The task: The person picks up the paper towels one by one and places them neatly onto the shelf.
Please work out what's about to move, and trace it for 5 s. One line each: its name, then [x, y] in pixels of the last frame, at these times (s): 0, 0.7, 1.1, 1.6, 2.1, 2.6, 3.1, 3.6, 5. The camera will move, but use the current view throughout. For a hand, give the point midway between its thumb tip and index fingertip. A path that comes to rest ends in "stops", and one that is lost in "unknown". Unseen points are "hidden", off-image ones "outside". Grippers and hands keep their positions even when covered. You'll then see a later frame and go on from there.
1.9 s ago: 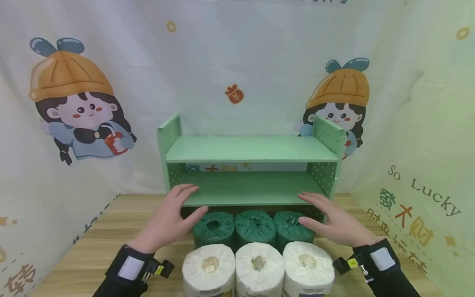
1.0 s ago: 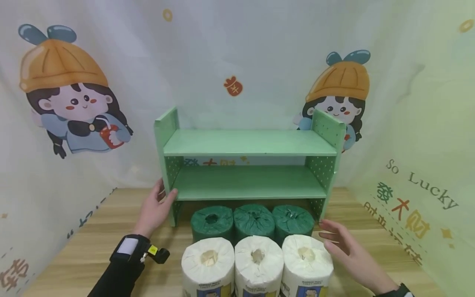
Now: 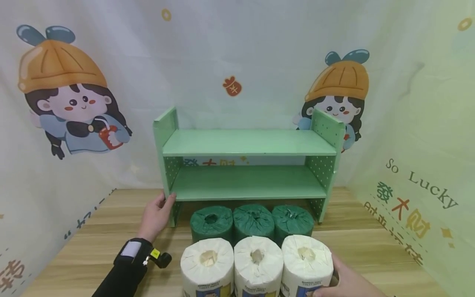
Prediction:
white-wrapped paper roll: [307, 268] [306, 268] [310, 267] [313, 266] [319, 261] [326, 249] [304, 220] [275, 199] [237, 182]
right hand: [301, 256] [302, 256] [305, 255] [310, 253] [318, 248] [323, 236] [301, 210] [270, 190] [237, 175]

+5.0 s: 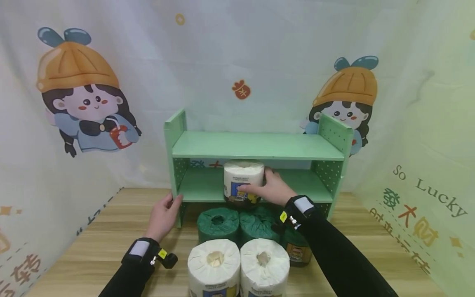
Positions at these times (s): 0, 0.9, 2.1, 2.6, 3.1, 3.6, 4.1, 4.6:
white-wrapped paper roll: [243, 184] [223, 178] [211, 176] stops
right hand: [244, 177] [229, 172] [223, 178] [233, 178] [248, 185] [260, 206] [270, 236] [266, 254]

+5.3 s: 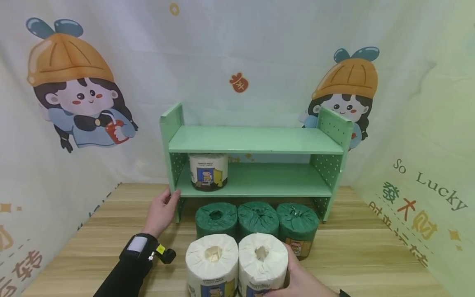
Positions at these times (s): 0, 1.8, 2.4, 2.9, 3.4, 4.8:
white-wrapped paper roll: [263, 267] [267, 272] [271, 268] [271, 263] [270, 241] [265, 184]
right hand: [260, 254] [267, 256] [267, 255] [267, 248] [266, 227] [260, 175]

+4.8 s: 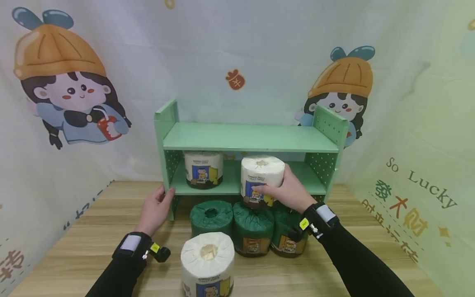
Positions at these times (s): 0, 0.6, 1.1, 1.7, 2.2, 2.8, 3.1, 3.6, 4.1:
white-wrapped paper roll: [261, 182] [258, 179] [255, 173] [251, 170] stops
right hand: [256, 173] [256, 172] [255, 167] [247, 165] [248, 165] [260, 163] [261, 167] [253, 188] [236, 225]

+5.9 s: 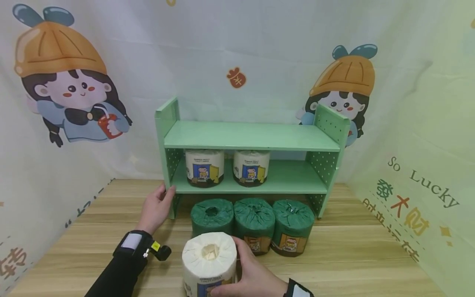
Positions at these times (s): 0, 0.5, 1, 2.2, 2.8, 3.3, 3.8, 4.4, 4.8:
white-wrapped paper roll: [209, 267] [212, 270] [214, 271] [220, 274] [232, 264] [250, 247] [271, 218] [291, 192] [294, 184]
right hand: [216, 249] [216, 255] [218, 255] [222, 257] [233, 245] [249, 229] [270, 205] [289, 183] [292, 175]

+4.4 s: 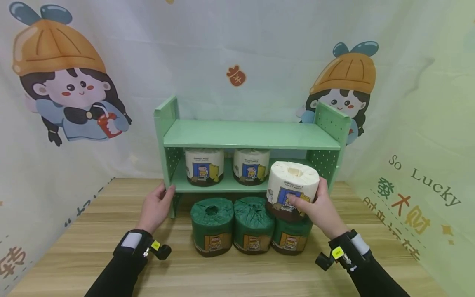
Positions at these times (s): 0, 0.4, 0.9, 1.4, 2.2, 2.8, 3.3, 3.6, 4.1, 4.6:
white-wrapped paper roll: [291, 191] [295, 183] [295, 176] [295, 170] stops
left hand: [173, 178] [173, 178] [173, 178] [173, 178] [173, 178] [169, 176] [184, 190] [192, 201] [202, 213] [204, 215]
right hand: [289, 182] [292, 174] [291, 169] [295, 165] [292, 163] [305, 166] [324, 171] [319, 176] [312, 180] [313, 181]

